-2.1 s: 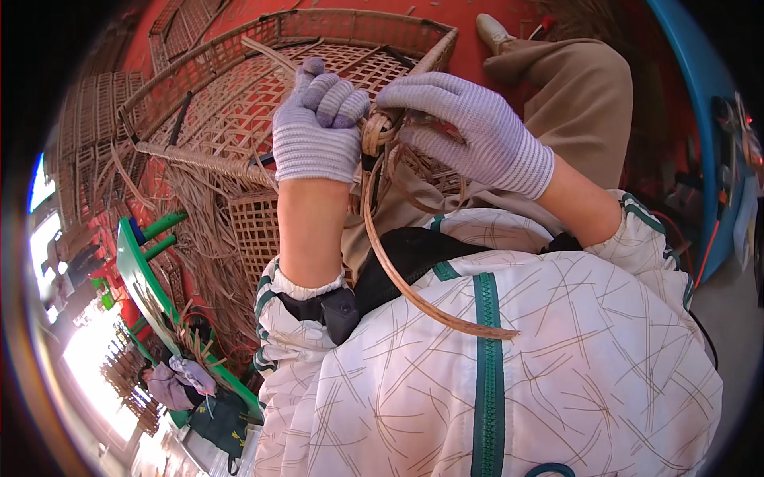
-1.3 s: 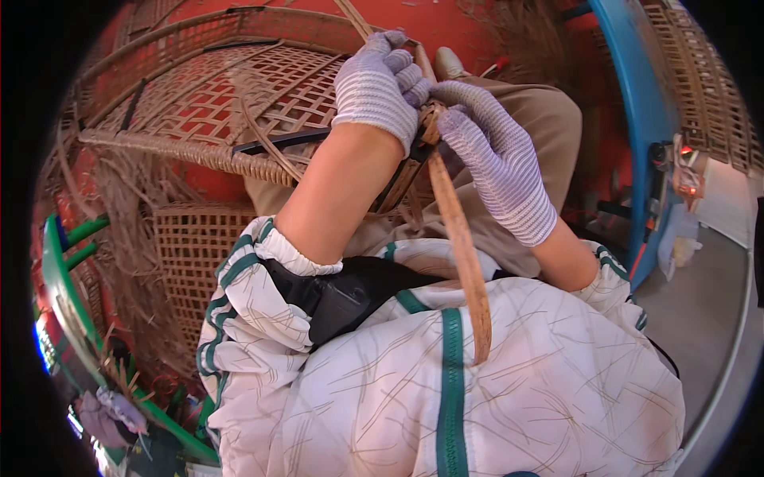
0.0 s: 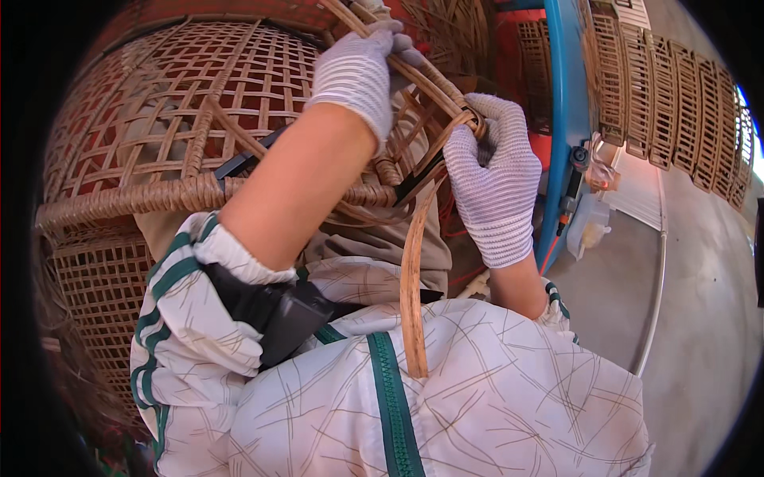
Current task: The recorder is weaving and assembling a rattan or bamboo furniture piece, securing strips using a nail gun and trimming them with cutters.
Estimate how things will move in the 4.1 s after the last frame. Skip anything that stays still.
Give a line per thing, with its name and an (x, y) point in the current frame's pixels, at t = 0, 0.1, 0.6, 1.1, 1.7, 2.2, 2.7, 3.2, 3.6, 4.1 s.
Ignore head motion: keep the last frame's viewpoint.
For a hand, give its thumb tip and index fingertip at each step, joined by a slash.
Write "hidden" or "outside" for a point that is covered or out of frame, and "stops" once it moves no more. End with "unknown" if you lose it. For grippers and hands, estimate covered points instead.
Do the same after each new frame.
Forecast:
woven rattan basket frame with loose strips: (209, 107) (174, 126) (208, 104) (211, 104) (210, 100) (238, 81) (348, 42) (286, 38) (200, 88) (194, 90)
gray pneumatic nail gun: (575, 176) (575, 176) (575, 176) (575, 176) (575, 176) (575, 176) (575, 178) (585, 163) (653, 117) (661, 101)
long rattan binding strip: (411, 268) (401, 277) (443, 266) (476, 262) (444, 263) (454, 257) (387, 262) (445, 252) (467, 251) (504, 200)
short rattan strip end: (356, 24) (315, 30) hidden hidden (367, 60) hidden hidden hidden hidden hidden
left hand: (388, 27)/(403, 31) (373, 51)/(374, 45) (439, 122)/(445, 87) (440, 125)/(445, 92) (441, 112)/(454, 83) (441, 108)/(470, 84) (405, 107)/(449, 84) (434, 110)/(465, 82) (438, 105)/(463, 79) (452, 95)/(465, 72)
right hand: (460, 127)/(476, 105) (453, 123)/(469, 100) (455, 124)/(468, 106) (462, 124)/(474, 101) (462, 125)/(473, 103) (529, 134)/(527, 117) (571, 202)/(576, 203) (574, 174)/(586, 171) (657, 141)/(646, 127) (664, 148)/(656, 137)

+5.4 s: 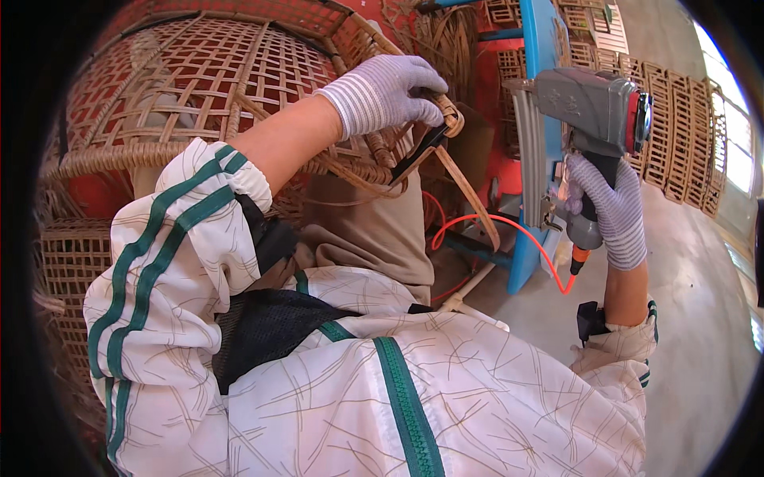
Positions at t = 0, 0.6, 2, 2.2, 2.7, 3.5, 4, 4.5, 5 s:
woven rattan basket frame with loose strips: (221, 83) (222, 82) (262, 86) (269, 80) (258, 87) (250, 96) stops
gray pneumatic nail gun: (581, 131) (580, 117) (483, 205) (473, 200) (462, 193) (454, 194) (436, 192) stops
long rattan binding strip: (469, 193) (471, 193) (419, 201) (417, 204) (410, 212) hidden hidden hidden hidden
left hand: (431, 112)/(442, 85) (427, 100)/(424, 88) (460, 106)/(458, 97) (456, 108)/(455, 101) (457, 108)/(456, 102) (456, 108)/(455, 104) stops
right hand: (572, 159)/(569, 156) (571, 152)/(568, 148) (489, 240)/(506, 190) (477, 234)/(494, 184) (467, 226)/(485, 179) (455, 232)/(484, 183) (436, 223)/(457, 183) (433, 223)/(458, 184) (432, 228)/(456, 189)

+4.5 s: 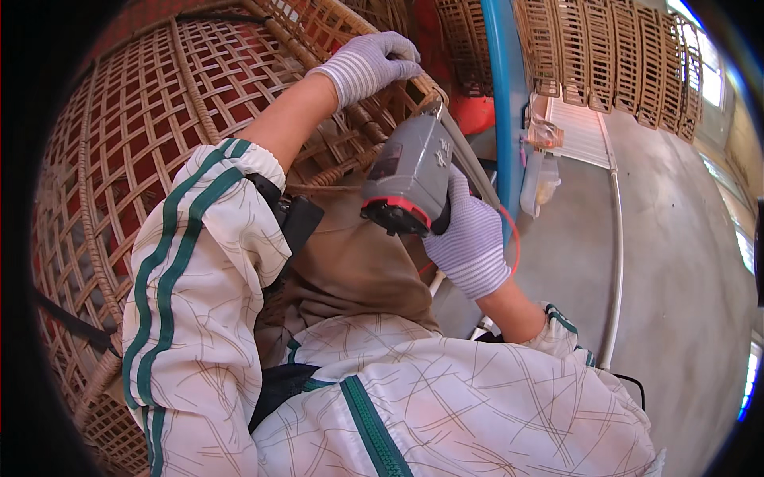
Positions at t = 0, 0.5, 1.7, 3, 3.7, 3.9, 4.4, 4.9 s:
woven rattan basket frame with loose strips: (161, 119) (160, 122) (158, 126) (153, 122) (171, 105) (142, 120) (159, 163) (136, 212)
gray pneumatic nail gun: (414, 173) (411, 176) (405, 169) (544, 169) (520, 190) stops
long rattan binding strip: hidden hidden hidden (451, 154) (451, 275) (449, 274) (442, 274) (434, 274)
left hand: (414, 69)/(412, 61) (413, 72)/(411, 61) (412, 70)/(411, 60) (408, 76)/(410, 68) (357, 201)/(347, 199) (347, 178)/(343, 172) (356, 169)/(337, 180) (392, 158)/(369, 153)
right hand: (418, 218)/(441, 165) (419, 224)/(439, 171) (415, 215)/(437, 169) (520, 183)/(528, 177) (521, 184)/(529, 186) (531, 155)/(535, 149) (519, 140)/(521, 137) (542, 153)/(515, 124)

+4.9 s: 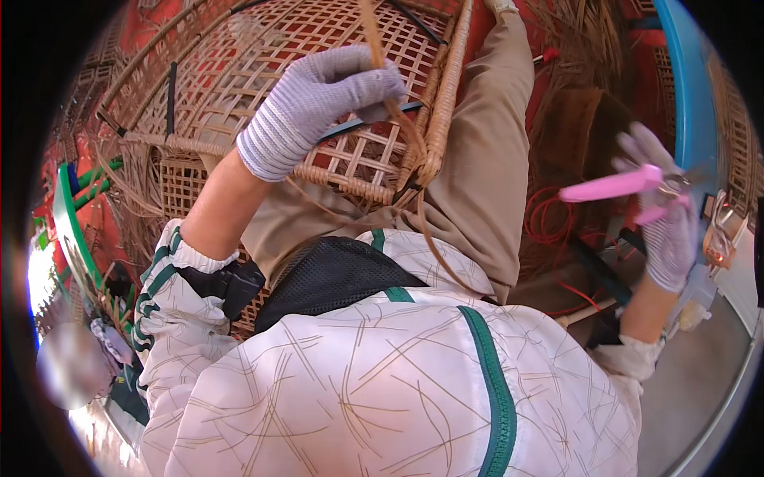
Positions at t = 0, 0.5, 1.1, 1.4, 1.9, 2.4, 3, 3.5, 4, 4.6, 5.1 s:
woven rattan basket frame with loose strips: (281, 72) (281, 72) (281, 72) (281, 72) (281, 72) (281, 72) (311, 93) (305, 79) (311, 66) (337, 50) (336, 74)
pink-handled cutters: (645, 187) (476, 71) (514, 151) (514, 155) (522, 159) (503, 147) (541, 106) (564, 178) (533, 206) (509, 195) hidden
long rattan binding strip: (436, 250) (436, 250) (436, 250) (436, 250) (436, 250) (436, 250) (438, 237) (454, 242) (462, 227) (585, 232) (568, 268)
short rattan strip end: (377, 57) (378, 65) (378, 89) (389, 105) (391, 119) (371, 107) hidden hidden hidden hidden hidden
left hand: (399, 84)/(406, 87) (395, 93)/(419, 95) (378, 80)/(397, 96) (392, 60)/(412, 100) (378, 45)/(405, 83) (356, 51)/(378, 81) (443, 178)/(438, 164) (434, 175)/(428, 154) (335, 167)/(351, 152) (371, 169)/(403, 137) (342, 186)/(384, 163)
right hand: (680, 199)/(657, 148) (508, 88)/(451, 55) (526, 170)/(499, 126) (535, 172)/(502, 131) (541, 165)/(520, 133) (516, 147)/(494, 125) (537, 128)/(524, 76) (546, 194)/(569, 164) (523, 214)/(539, 202) (501, 198)/(518, 190) (558, 244)/(588, 217)

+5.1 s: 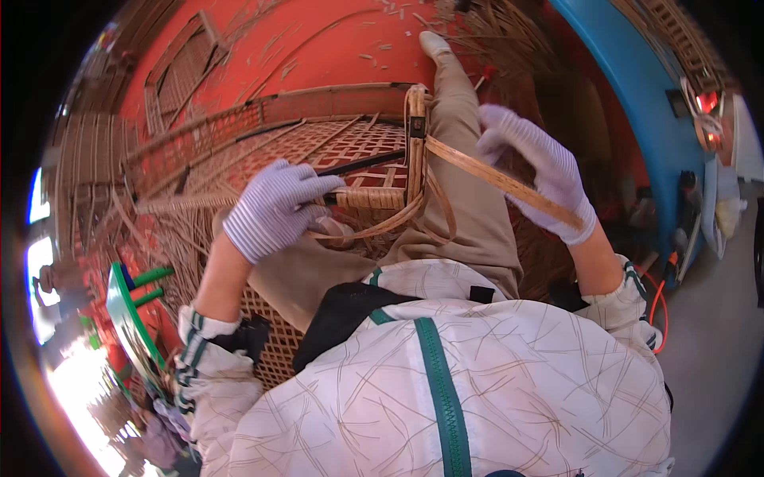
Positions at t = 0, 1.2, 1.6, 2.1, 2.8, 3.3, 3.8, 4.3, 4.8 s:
woven rattan basket frame with loose strips: (304, 149) (209, 214) (197, 219) (195, 200) (187, 193) (211, 189) (260, 183) (252, 162) (278, 131)
woven rattan lattice basket: (272, 334) (272, 334) (272, 334) (272, 334) (272, 334) (272, 334) (272, 334) (302, 319) (319, 307)
long rattan binding strip: (507, 185) (326, 221) (221, 211) (159, 231) (182, 130) (247, 184) hidden hidden hidden
left hand: (319, 211)/(339, 183) (350, 234)/(315, 224) (343, 236)/(302, 232) (346, 218)/(308, 218) (318, 218)/(279, 216) (321, 233)/(283, 224) (186, 261)/(180, 253) (347, 390)/(347, 387) (386, 374)/(394, 364)
right hand: (487, 172)/(480, 130) (273, 243)/(258, 226) (252, 243)/(245, 228) (200, 241)/(201, 219) (227, 194)/(229, 191) (226, 154)/(249, 155) (297, 171)/(323, 170) (348, 125)/(339, 126) (377, 67)/(371, 72)

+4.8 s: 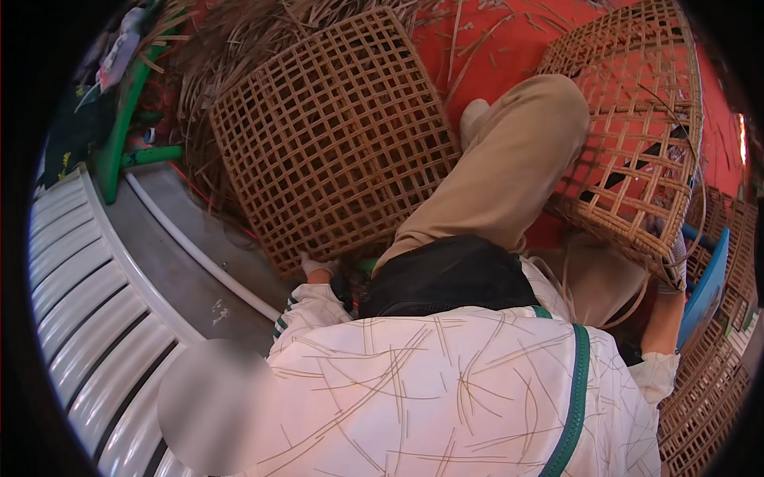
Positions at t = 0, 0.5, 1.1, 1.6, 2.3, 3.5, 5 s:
woven rattan basket frame with loose strips: (633, 137) (621, 128) (634, 114) (633, 106) (634, 112) (621, 139) (613, 108)
woven rattan lattice basket: (334, 137) (323, 123) (311, 40) (295, 22) (283, 33) (280, 35) (269, 13)
long rattan binding strip: hidden hidden hidden (639, 204) (657, 202) (650, 210) hidden
left hand: (305, 251)/(316, 251) (239, 228)/(247, 219) (160, 102)/(166, 102) (141, 79)/(148, 80) (111, 118)/(117, 117) (128, 71)/(120, 77) outside
right hand: (664, 219)/(663, 216) (658, 213)/(651, 202) (644, 202)/(632, 199) (639, 198)/(627, 199) (636, 197)/(628, 203) (638, 213)/(629, 227) (631, 206)/(622, 216)

